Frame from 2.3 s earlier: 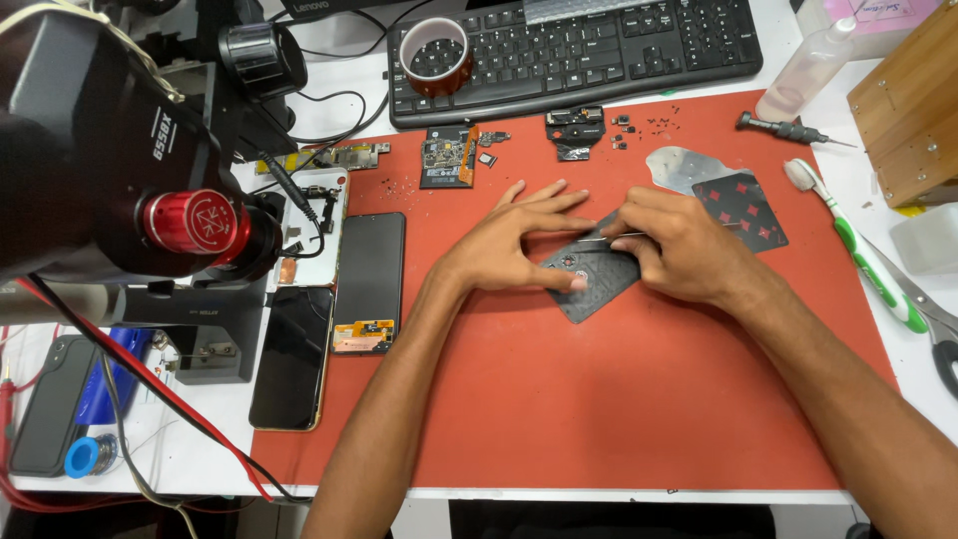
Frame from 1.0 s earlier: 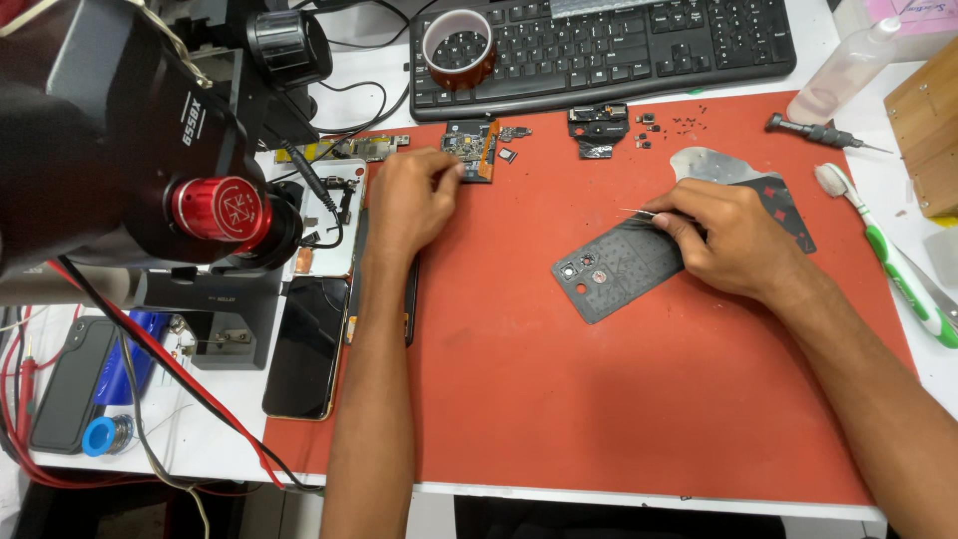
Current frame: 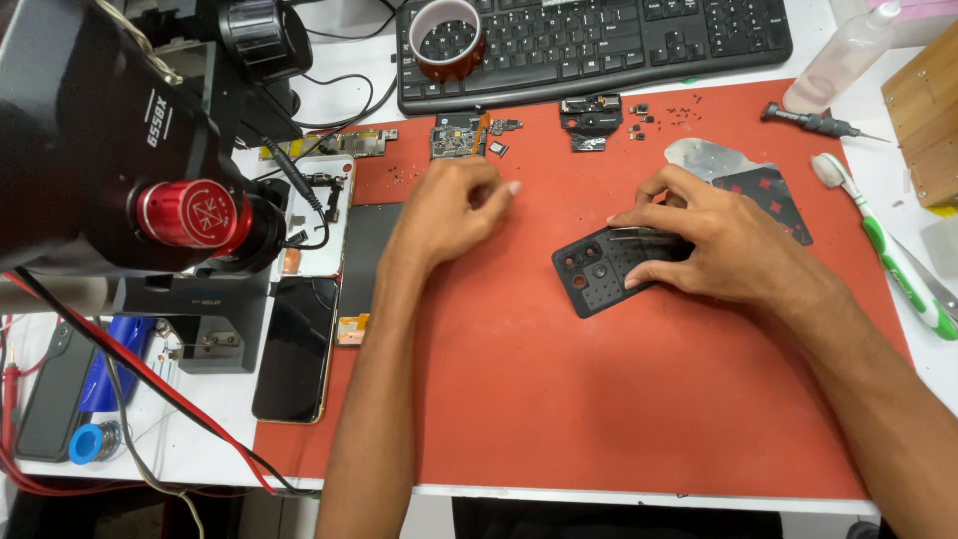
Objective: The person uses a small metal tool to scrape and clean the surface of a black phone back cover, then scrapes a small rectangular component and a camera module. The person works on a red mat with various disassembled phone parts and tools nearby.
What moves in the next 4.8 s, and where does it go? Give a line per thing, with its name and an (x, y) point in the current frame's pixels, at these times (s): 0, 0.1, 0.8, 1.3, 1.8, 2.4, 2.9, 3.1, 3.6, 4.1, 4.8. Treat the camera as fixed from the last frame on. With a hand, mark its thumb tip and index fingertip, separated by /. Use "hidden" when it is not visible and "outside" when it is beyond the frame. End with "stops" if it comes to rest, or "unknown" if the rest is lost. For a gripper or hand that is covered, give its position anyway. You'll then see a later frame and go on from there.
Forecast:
black phone back cover: (621, 264) (621, 264) (622, 268) (624, 260) (610, 247) (604, 218) (577, 242) (570, 226) (590, 197) (581, 226) (577, 213)
metal tweezers: (647, 235) (647, 236) (645, 239) (653, 237) (692, 231) (677, 240) (652, 254) (633, 242) (670, 206) (649, 224) (657, 172)
left hand: (510, 187)/(474, 210) (553, 226)/(550, 235) (580, 263)/(560, 264) (554, 232)/(568, 250) (545, 215)/(537, 229) (583, 287)/(588, 197) (530, 294)/(561, 207) (522, 279)/(545, 201) (543, 203)/(554, 187) (559, 195)/(553, 149) (585, 295)/(576, 179)
right hand: (630, 278)/(617, 223) (630, 279)/(619, 226) (620, 280)/(614, 227) (626, 275)/(619, 220) (635, 236)/(642, 209) (699, 206)/(660, 219) (617, 285)/(605, 230) (598, 272)/(591, 210) (628, 208)/(618, 202) (626, 249)/(621, 210) (637, 190)/(637, 180)

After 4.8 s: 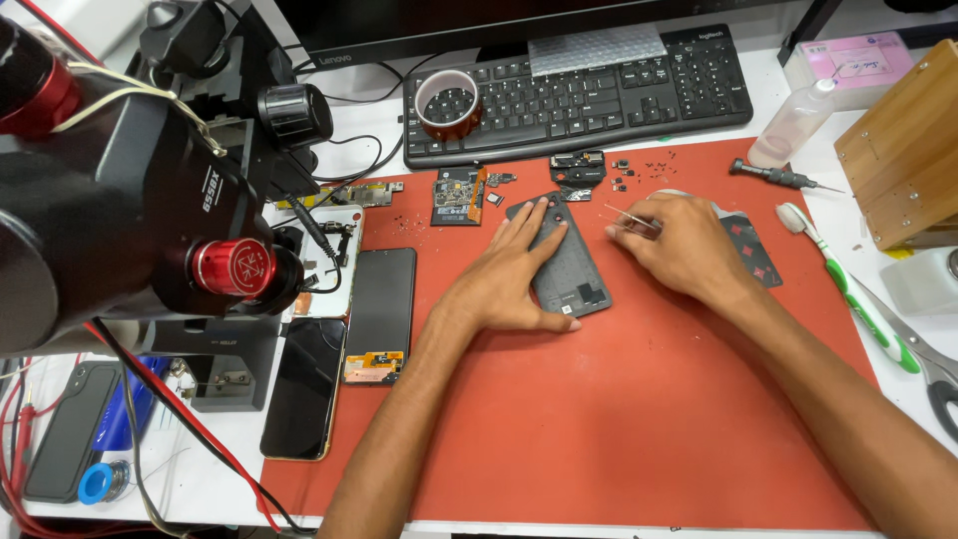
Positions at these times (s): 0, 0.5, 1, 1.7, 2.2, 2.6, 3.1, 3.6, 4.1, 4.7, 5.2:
metal tweezers: (636, 222) (618, 147) (598, 155) (652, 180) (671, 206) (662, 217) (670, 227) (669, 232) (671, 232) (663, 237) (659, 235)
small black rectangular phone component: (576, 160) (576, 160) (577, 157) (592, 202) (608, 230) (603, 229) stops
left hand: (574, 334)/(564, 228) (567, 227)/(557, 205) (564, 168)/(571, 149) (596, 206)/(609, 182) (593, 233)/(603, 228) (603, 241)/(602, 219) stops
right hand: (619, 237)/(618, 228) (608, 160)/(604, 147) (602, 162)/(600, 162) (620, 190)/(612, 182) (649, 208)/(640, 196) (651, 221)/(651, 210) (655, 227)/(655, 225) (653, 228)/(655, 228) (655, 226)/(656, 225) (649, 230)/(652, 233) (648, 229)/(652, 233)

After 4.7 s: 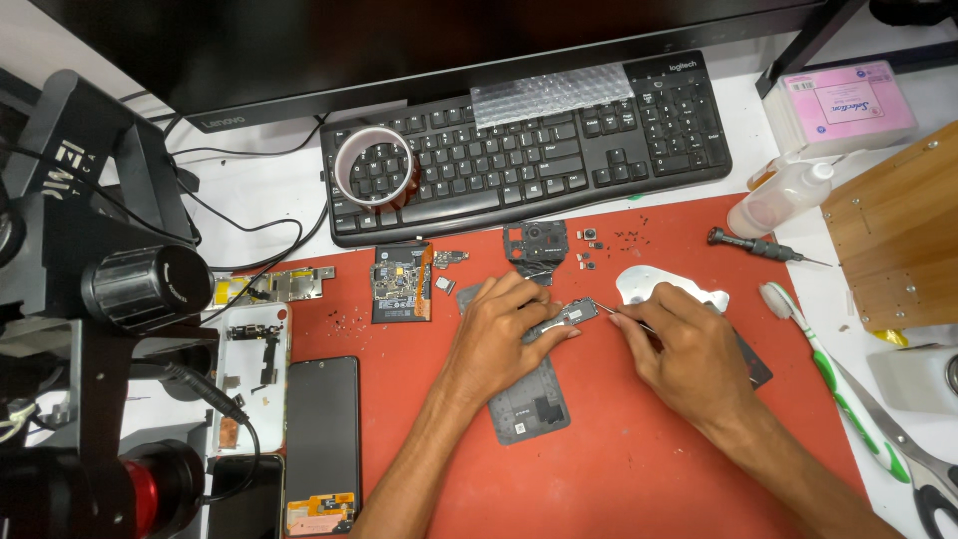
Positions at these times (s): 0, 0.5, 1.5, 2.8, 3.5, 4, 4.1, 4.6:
metal tweezers: (636, 322) (632, 320) (632, 306) (633, 317) (621, 322) (609, 313) (608, 312) (609, 306)
right hand: (621, 314)/(624, 314) (620, 313)/(624, 317) (625, 307)/(630, 305) (612, 312)/(612, 306) (605, 316)/(608, 313) (602, 310)/(606, 313) (603, 308)/(605, 312) (605, 306)/(607, 303)

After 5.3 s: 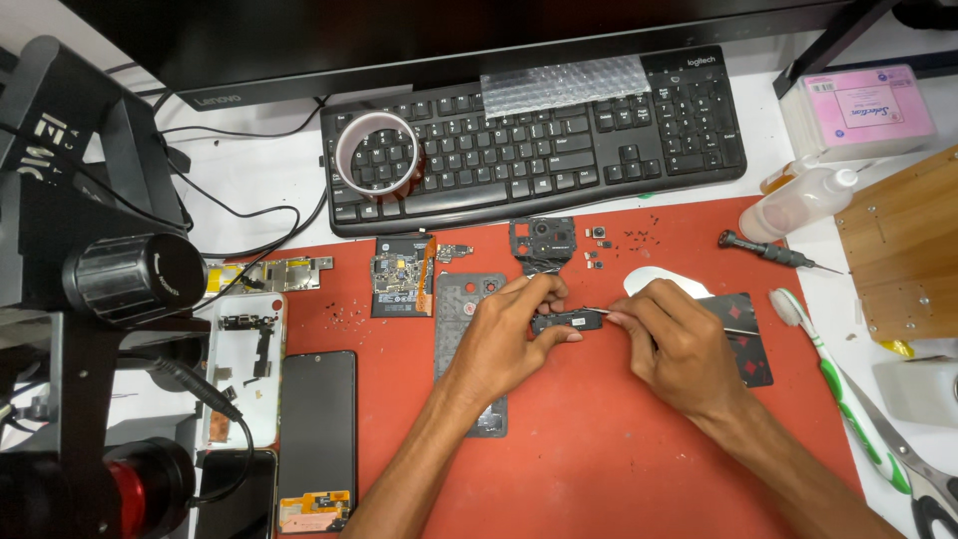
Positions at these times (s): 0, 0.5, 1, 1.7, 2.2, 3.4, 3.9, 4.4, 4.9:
metal tweezers: (626, 314) (633, 305) (625, 307) (605, 315) (608, 311) (610, 311) (601, 318) (594, 315) (589, 325)
small black rectangular phone component: (569, 320) (570, 321) (568, 322) (581, 320) (564, 321) (564, 321) (561, 325) (566, 327) (560, 338)
left hand: (573, 337)/(569, 298) (575, 334)/(576, 312) (580, 339)/(582, 293) (569, 310)/(569, 317) (443, 306)/(441, 312) (532, 340)/(531, 303) (537, 340)/(535, 320) (536, 338)/(535, 324) (555, 327)/(559, 324)
right hand: (614, 306)/(613, 315) (621, 298)/(622, 302) (615, 301)/(616, 304) (608, 311)/(601, 317) (612, 304)/(604, 314) (592, 314)/(593, 312) (578, 319)/(575, 324) (588, 310)/(586, 315) (579, 320)/(579, 326)

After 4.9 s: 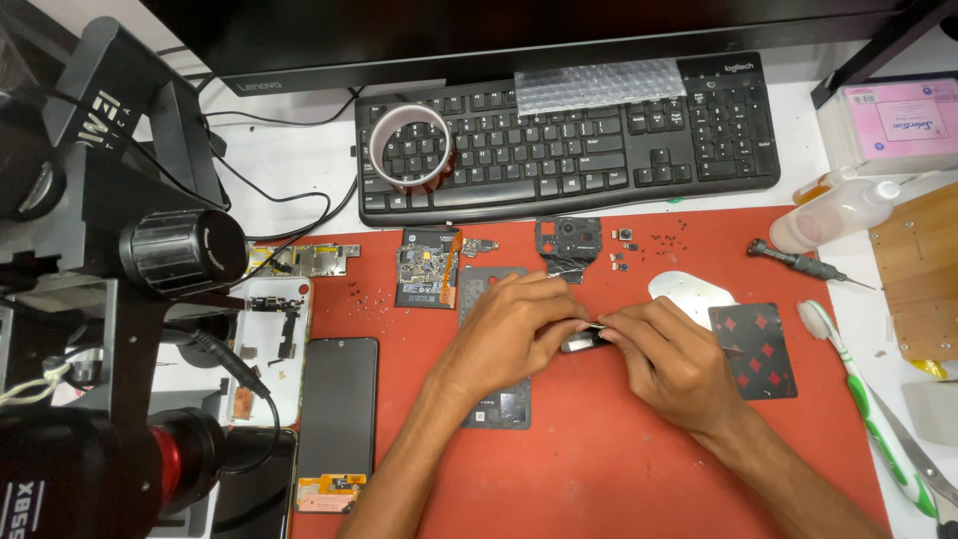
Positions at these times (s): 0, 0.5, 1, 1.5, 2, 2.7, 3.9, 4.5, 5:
metal tweezers: (614, 328) (623, 324) (623, 329) (620, 331) (631, 321) (656, 296) (642, 341) stops
small black rectangular phone component: (584, 338) (577, 331) (578, 331) (581, 325) (591, 325) (602, 331) stops
left hand: (579, 328)/(583, 325) (556, 307)/(549, 318) (498, 288)/(482, 310) (367, 285)/(352, 291) (384, 287)/(362, 288) (611, 373)/(586, 298) (596, 367)/(602, 298) stops
right hand: (605, 322)/(603, 328) (611, 324)/(614, 316) (600, 332)/(600, 319) (603, 337)/(606, 326) (612, 328)/(611, 308) (657, 298)/(647, 286) (637, 333)/(645, 349) (642, 327)/(650, 354) (647, 327)/(655, 358)

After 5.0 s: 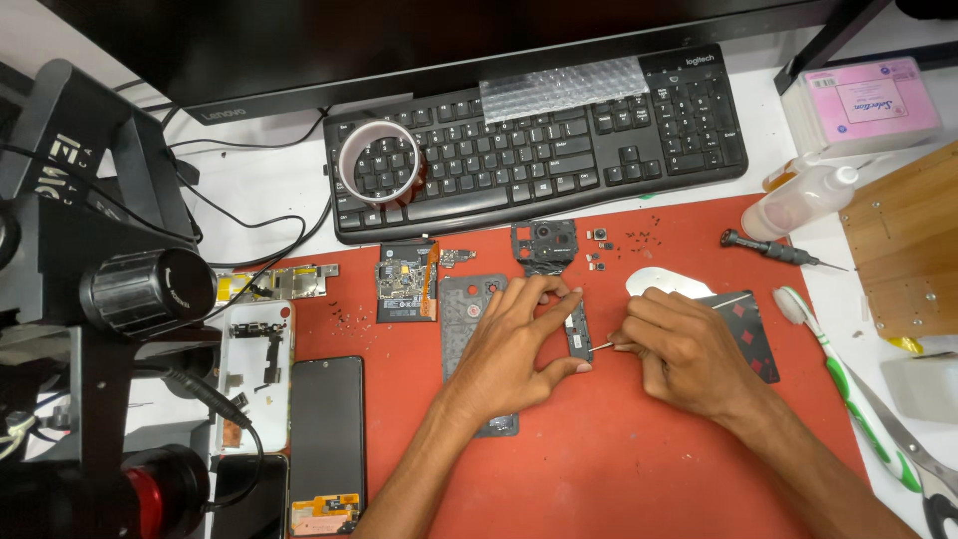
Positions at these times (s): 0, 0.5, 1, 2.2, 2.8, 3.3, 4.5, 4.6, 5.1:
left hand: (579, 368)/(580, 297) (580, 368)/(581, 297) (579, 366)/(581, 295) (582, 365)/(581, 295) (580, 365)/(580, 296) (581, 366)/(580, 297) (586, 366)/(595, 325) stops

